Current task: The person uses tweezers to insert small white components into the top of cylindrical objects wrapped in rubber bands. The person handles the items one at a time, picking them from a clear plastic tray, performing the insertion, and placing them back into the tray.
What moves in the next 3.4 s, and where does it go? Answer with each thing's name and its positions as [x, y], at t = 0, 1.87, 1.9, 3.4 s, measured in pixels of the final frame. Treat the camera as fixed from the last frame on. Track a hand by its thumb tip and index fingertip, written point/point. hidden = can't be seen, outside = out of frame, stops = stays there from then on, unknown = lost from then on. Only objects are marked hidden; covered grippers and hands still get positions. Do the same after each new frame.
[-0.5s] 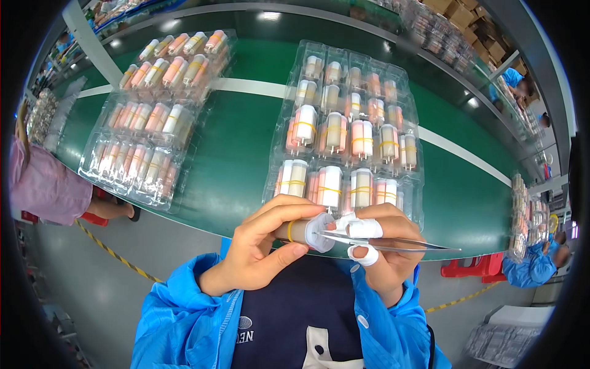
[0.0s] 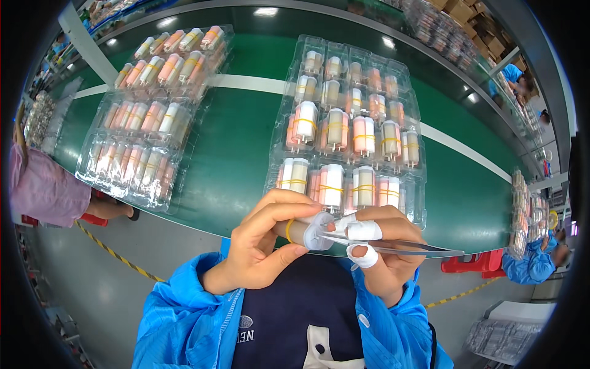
metal tweezers: [390, 246] [378, 240] [378, 240] [389, 224]
left hand: [307, 249]/[317, 209] [302, 243]/[309, 205] [302, 243]/[309, 205] [294, 246]/[307, 203]
right hand: [344, 250]/[352, 229] [335, 240]/[341, 222] [335, 240]/[341, 222] [350, 231]/[353, 210]

